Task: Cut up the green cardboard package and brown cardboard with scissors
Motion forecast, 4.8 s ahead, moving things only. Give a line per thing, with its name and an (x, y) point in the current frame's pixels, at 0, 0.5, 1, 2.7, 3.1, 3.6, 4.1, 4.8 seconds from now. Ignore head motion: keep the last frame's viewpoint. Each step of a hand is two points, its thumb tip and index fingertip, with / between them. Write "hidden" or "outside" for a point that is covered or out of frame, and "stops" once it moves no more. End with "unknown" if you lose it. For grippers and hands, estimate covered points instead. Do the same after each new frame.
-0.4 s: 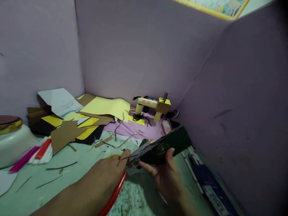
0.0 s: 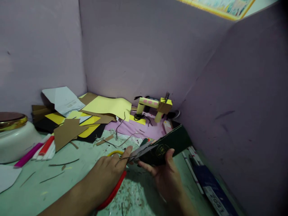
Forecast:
scissors with red and yellow handles: (127, 161) (128, 161) (129, 159) (133, 160) (131, 162) (132, 162) (134, 165) (133, 165)
left hand: (112, 167)/(130, 150) (114, 172)/(131, 150) (114, 166)/(130, 147) (123, 166)/(134, 145) (122, 169)/(132, 146) (119, 170)/(133, 147) (125, 170)/(134, 149) (118, 170)/(133, 151)
right hand: (167, 146)/(152, 144) (170, 146)/(156, 140) (168, 148)/(156, 141) (166, 150)/(149, 145) stops

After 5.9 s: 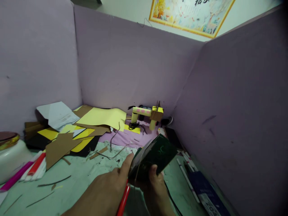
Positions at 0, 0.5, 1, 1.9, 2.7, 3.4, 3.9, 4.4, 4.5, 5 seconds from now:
left hand: (119, 183)/(130, 153) (112, 195)/(129, 157) (117, 192)/(129, 161) (120, 180)/(130, 158) (117, 198)/(130, 163) (119, 197)/(131, 157) (124, 184)/(132, 160) (115, 196)/(129, 157) (115, 194)/(129, 157) (122, 186)/(131, 164)
right hand: (153, 162)/(143, 153) (152, 164)/(145, 154) (152, 164)/(144, 153) (152, 163)/(141, 154) (152, 166)/(142, 154) (153, 163)/(140, 156) (152, 164)/(141, 158) (151, 167)/(143, 155) (151, 167)/(142, 154) (150, 163)/(142, 153)

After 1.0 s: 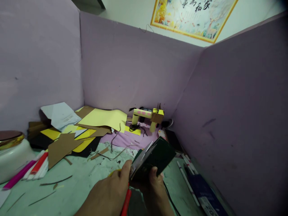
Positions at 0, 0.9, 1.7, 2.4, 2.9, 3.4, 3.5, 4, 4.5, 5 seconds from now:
left hand: (119, 193)/(130, 162) (121, 181)/(131, 159) (118, 199)/(131, 165) (120, 198)/(132, 159) (125, 185)/(133, 161) (116, 196)/(130, 158) (117, 194)/(130, 159) (124, 186)/(132, 165) (123, 184)/(133, 166) (125, 185)/(132, 163)
right hand: (153, 165)/(145, 155) (153, 164)/(142, 156) (153, 167)/(143, 156) (154, 165)/(140, 158) (153, 166)/(142, 159) (152, 168)/(143, 156) (152, 168)/(143, 156) (151, 165)/(143, 155) (151, 165)/(140, 156) (149, 165)/(141, 160)

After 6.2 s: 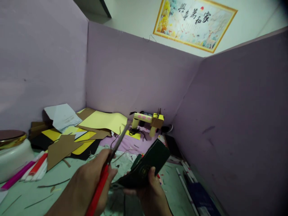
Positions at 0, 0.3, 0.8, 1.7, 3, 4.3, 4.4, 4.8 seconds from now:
scissors with red and yellow handles: (108, 164) (124, 162) (124, 161) (112, 162) (125, 173) (126, 174) stops
green cardboard package: (145, 169) (141, 174) (137, 181) (142, 169) (154, 164) stops
left hand: (112, 166)/(115, 158) (133, 174)/(130, 162) (131, 174)/(131, 160) (120, 160)/(121, 156) (112, 181)/(130, 157) (109, 178)/(130, 159) (109, 178)/(131, 158) unknown
right hand: (151, 165)/(136, 165) (146, 161)/(131, 165) (142, 169)/(133, 169) (154, 158)/(151, 160) (158, 162)/(151, 159) (160, 164)/(156, 157) stops

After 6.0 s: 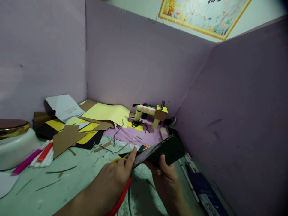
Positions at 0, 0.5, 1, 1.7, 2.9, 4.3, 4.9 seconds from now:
scissors with red and yellow handles: (132, 167) (132, 169) (135, 170) (134, 170) (133, 171) (139, 167) (142, 165)
left hand: (115, 172)/(135, 150) (115, 177)/(134, 151) (120, 191)/(133, 152) (119, 185)/(134, 151) (115, 183)/(135, 151) (125, 180)/(140, 149) (126, 183)/(141, 147)
right hand: (162, 154)/(156, 145) (158, 157)/(156, 145) (157, 156)/(152, 146) (158, 155)/(155, 143) (157, 157)/(153, 148) (158, 158)/(149, 148) (159, 159)/(150, 145)

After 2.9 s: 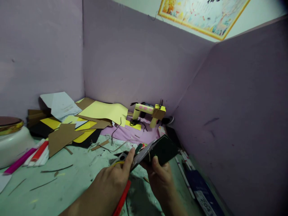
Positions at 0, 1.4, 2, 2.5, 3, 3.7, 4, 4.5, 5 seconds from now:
scissors with red and yellow handles: (130, 170) (136, 166) (139, 163) (132, 156) (92, 152) (91, 155) stops
green cardboard package: (153, 154) (157, 155) (159, 153) (156, 154) (145, 165) (140, 171) (132, 162) (133, 164) (132, 165)
left hand: (112, 182)/(132, 149) (122, 178)/(137, 147) (123, 182)/(139, 145) (126, 161)/(136, 140) (95, 151)/(97, 149) (143, 161)/(142, 159) (136, 153)/(135, 151) (136, 158)/(137, 156) (137, 157)/(136, 158)
right hand: (154, 155)/(150, 146) (155, 157)/(147, 146) (156, 157)/(148, 144) (158, 155)/(150, 150) (152, 147)/(152, 149) (148, 149)/(141, 155) (144, 150)/(132, 157) (136, 155)/(133, 164) (135, 154)/(132, 168)

